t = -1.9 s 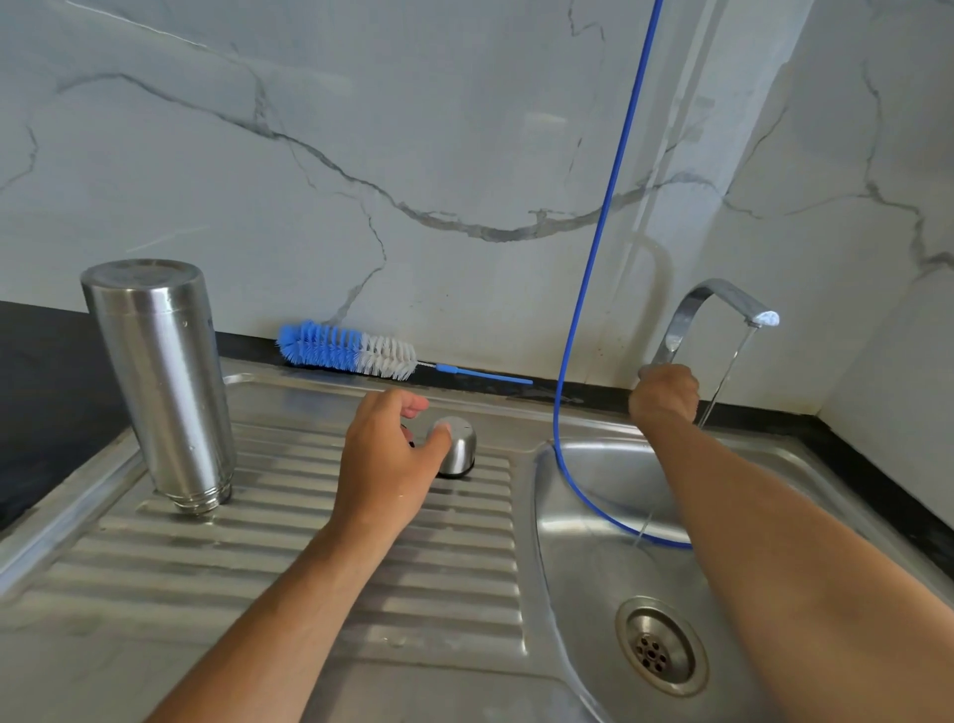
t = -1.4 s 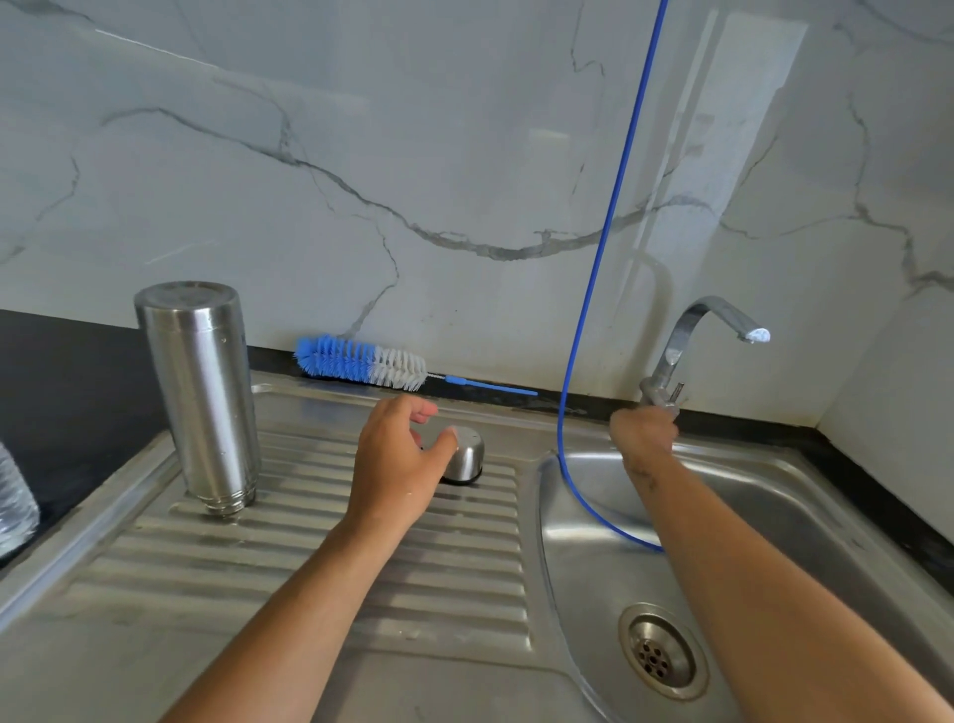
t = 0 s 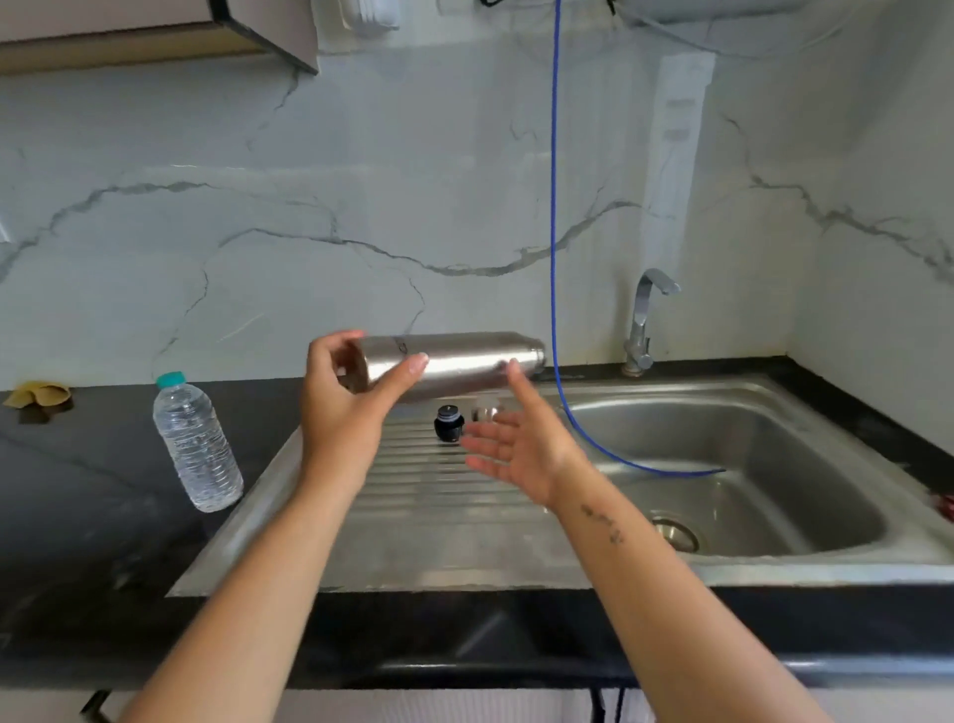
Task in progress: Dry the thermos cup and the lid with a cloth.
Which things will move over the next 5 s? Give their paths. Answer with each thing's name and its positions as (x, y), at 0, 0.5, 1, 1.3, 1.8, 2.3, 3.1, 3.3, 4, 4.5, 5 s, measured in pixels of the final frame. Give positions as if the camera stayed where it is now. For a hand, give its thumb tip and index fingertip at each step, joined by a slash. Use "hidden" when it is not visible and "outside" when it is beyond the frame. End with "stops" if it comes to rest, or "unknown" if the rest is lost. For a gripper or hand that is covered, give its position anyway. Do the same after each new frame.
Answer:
stainless steel thermos: (443, 362) (533, 439) (549, 458) (563, 456) (574, 454) (575, 454) (514, 413) (509, 419) (554, 416) (527, 389) (522, 442)
red checked cloth: hidden outside outside outside outside outside (702, 430) (619, 433) (572, 430) (495, 445) (511, 342)
left hand: (423, 361)/(368, 336) (555, 510)/(522, 456) (576, 515)/(543, 468) (592, 521)/(556, 472) (600, 521)/(565, 477) (601, 523)/(567, 475) (539, 445)/(521, 424) (539, 472)/(518, 430) (562, 500)/(544, 441) (525, 466)/(534, 449) (559, 485)/(538, 456)
right hand: (500, 367)/(482, 415) (508, 421)/(542, 389) (520, 439)/(555, 406) (728, 419)/(741, 426) outside outside (717, 432)/(689, 428) (622, 438)/(620, 432) (570, 440)/(581, 417) (500, 488)/(490, 430) (510, 367)/(534, 318)

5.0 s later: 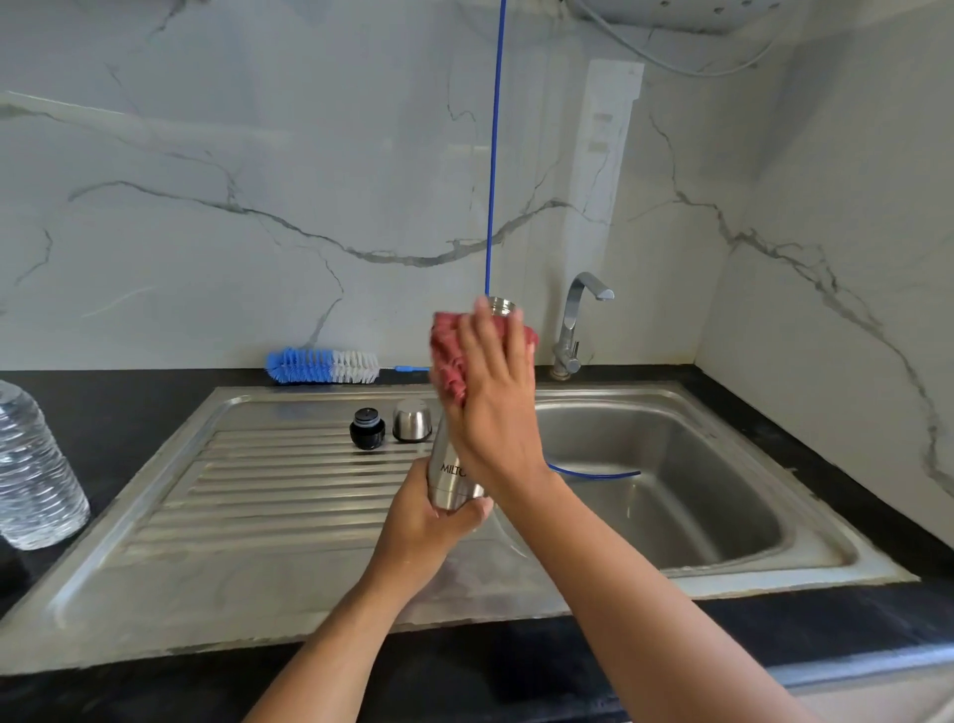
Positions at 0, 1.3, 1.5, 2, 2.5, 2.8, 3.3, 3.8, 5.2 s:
stainless steel thermos: (450, 455) (468, 336) (460, 416) (455, 397) (412, 398) (417, 352) (468, 406) (488, 401) (506, 398)
red checked cloth: (453, 352) (425, 383) (459, 274) (489, 419) (450, 404) (392, 411) (518, 368) (579, 322) (618, 333)
left hand: (490, 504)/(468, 471) (481, 492)/(460, 459) (479, 494)/(452, 456) (479, 498)/(472, 477) (455, 464)/(438, 469) (447, 452)/(438, 445) (489, 503)/(470, 464) (465, 462)/(443, 439) (445, 448)/(452, 439)
right hand: (441, 371)/(469, 316) (396, 431)/(423, 414) (419, 300)/(442, 314) (497, 368)/(453, 378) (441, 403)/(435, 381) (384, 447)/(406, 372) (560, 339)/(502, 335) (529, 309)/(549, 304) (568, 314)/(574, 330)

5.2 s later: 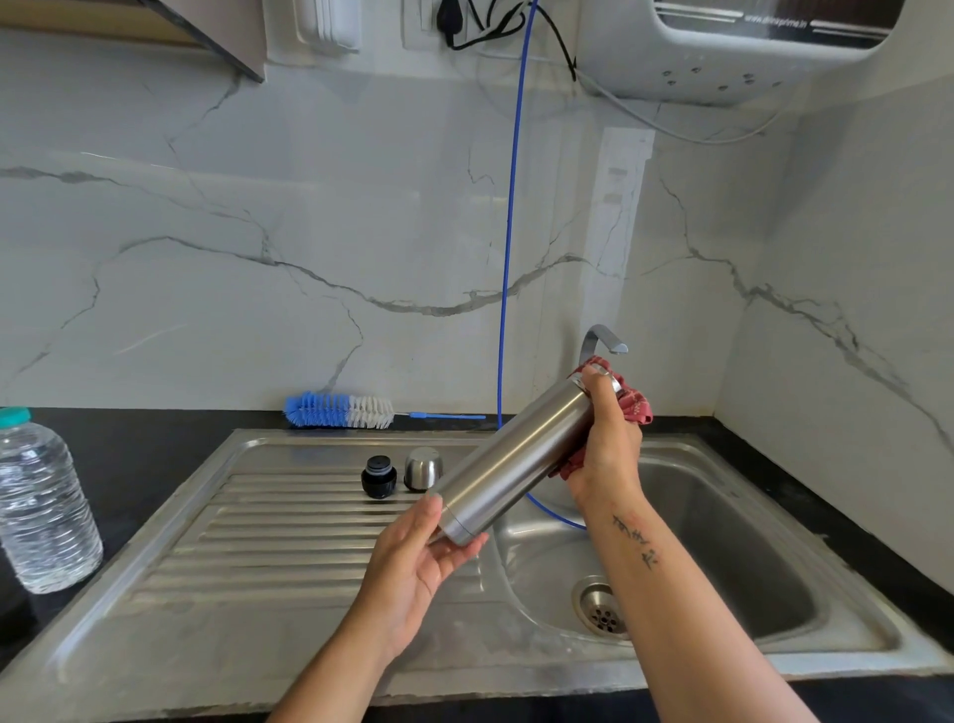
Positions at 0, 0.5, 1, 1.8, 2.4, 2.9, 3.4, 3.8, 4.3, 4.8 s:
stainless steel thermos: (517, 455) (524, 459) (515, 456) (465, 407) (477, 429) (455, 437) (458, 483) (435, 470) (443, 476) (434, 481)
red checked cloth: (626, 402) (633, 404) (624, 414) (438, 453) (507, 471) (510, 456) (557, 453) (529, 497) (528, 486) (520, 512)
left hand: (454, 505)/(462, 494) (471, 528)/(456, 489) (470, 531)/(455, 488) (433, 499)/(410, 492) (479, 537)/(433, 492) (424, 426)/(416, 416) (397, 444)/(397, 450) (369, 448)/(371, 455) (380, 452)/(378, 462) (381, 453)/(375, 463)
right hand: (580, 372)/(587, 387) (580, 373)/(591, 391) (595, 377)/(573, 406) (425, 489)/(433, 430) (453, 452)/(466, 443) (477, 510)/(500, 441) (559, 449)/(545, 441) (551, 453)/(526, 451) (544, 443)/(517, 447) (539, 461)/(515, 453)

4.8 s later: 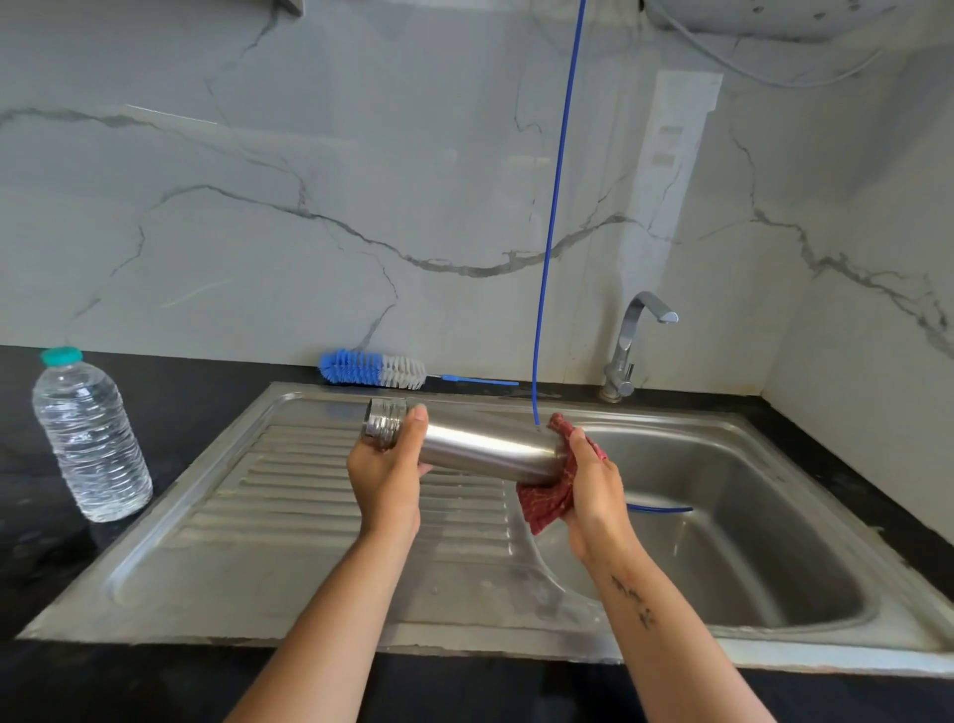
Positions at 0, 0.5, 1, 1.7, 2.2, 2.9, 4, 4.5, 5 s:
stainless steel thermos: (468, 443) (314, 451) (233, 500) (249, 500) (261, 481) stops
red checked cloth: (555, 480) (515, 490) (483, 510) (492, 510) (522, 483) (523, 481) (521, 480) (546, 465) (556, 449)
black thermos stopper: (410, 437) (410, 437) (410, 437) (410, 437) (410, 437) (420, 428) (501, 438) (526, 461) (488, 435)
left hand: (416, 411)/(408, 422) (294, 388)/(280, 386) (260, 433)/(238, 421) (278, 433)/(235, 388) (388, 409)/(364, 362) (425, 440)/(415, 430) (521, 454)/(493, 421) (540, 478)/(517, 437) (504, 451)/(479, 418)
right hand: (577, 429)/(552, 420) (555, 457)/(537, 456) (500, 480)/(497, 474) (503, 494)/(510, 482) (534, 468)/(537, 458) (532, 464)/(536, 455) (543, 443)/(517, 432) (557, 434)/(523, 435) (581, 434)/(557, 423)

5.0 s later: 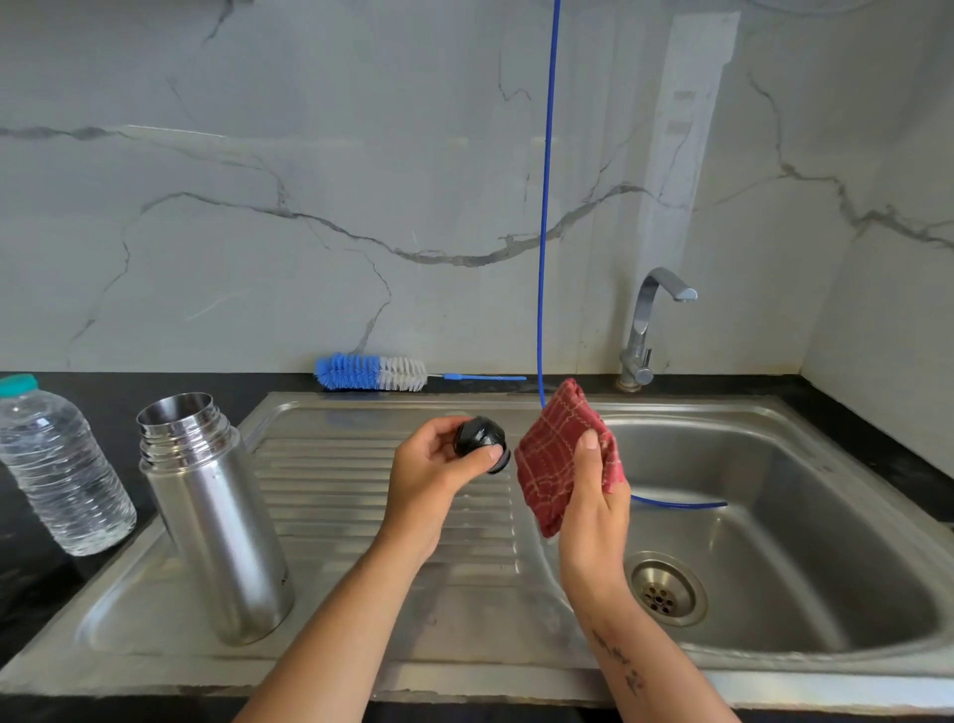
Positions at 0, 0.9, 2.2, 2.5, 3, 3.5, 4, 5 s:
red checked cloth: (559, 455) (532, 485) (534, 486) (536, 488) (551, 486) (564, 477) (555, 489) (521, 457)
black thermos stopper: (481, 443) (489, 448) (377, 520) (375, 522) stops
steel cup-shaped lid: (456, 433) (456, 433) (456, 433) (456, 433) (462, 439) (478, 414) (532, 464) (483, 440)
left hand: (501, 459)/(474, 423) (515, 477)/(495, 431) (403, 538)/(380, 519) (405, 538)/(356, 488) (480, 443)/(442, 415) (497, 447)/(469, 411) (558, 500)/(518, 436) (488, 442)/(480, 444)
right hand: (586, 437)/(558, 425) (552, 448)/(525, 440) (563, 453)/(550, 455) (568, 453)/(553, 456) (582, 451)/(561, 453) (598, 447)/(577, 449) (580, 452)/(547, 444) (519, 457)/(510, 416)

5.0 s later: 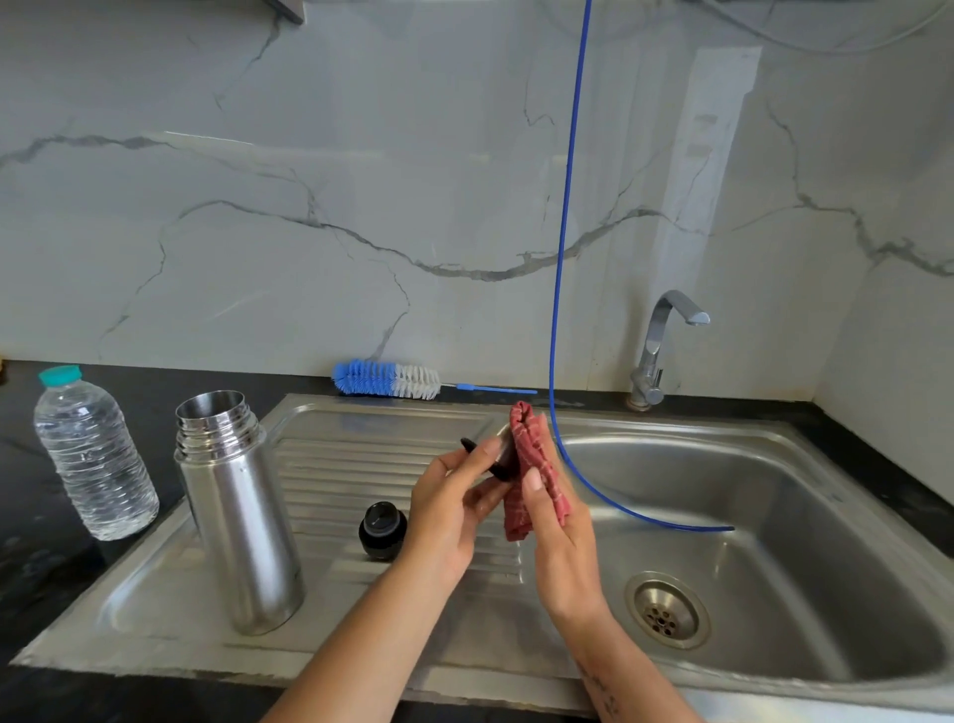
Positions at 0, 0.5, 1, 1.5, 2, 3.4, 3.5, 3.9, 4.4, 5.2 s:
red checked cloth: (532, 468) (526, 466) (562, 485) (565, 466) (549, 480) (542, 523) (536, 503) (541, 523) (554, 521) (550, 534)
steel cup-shaped lid: (495, 450) (497, 466) (535, 476) (536, 506) (498, 473) (503, 484) (497, 496) (503, 485) (516, 482) (518, 484)
left hand: (500, 452)/(492, 454) (522, 471)/(502, 466) (551, 503)/(515, 457) (561, 548)/(543, 473) (514, 451)/(504, 463) (504, 460)/(504, 481) (486, 436)/(490, 498) (496, 455)/(505, 471) (526, 466)/(528, 467) (518, 474)/(523, 454)
right hand: (530, 468)/(522, 428) (547, 465)/(509, 433) (586, 452)/(544, 438) (595, 446)/(558, 440) (540, 463)/(526, 469) (524, 469)/(516, 489) (499, 493)/(513, 524) (534, 460)/(505, 475) (546, 456)/(515, 479) (539, 451)/(509, 461)

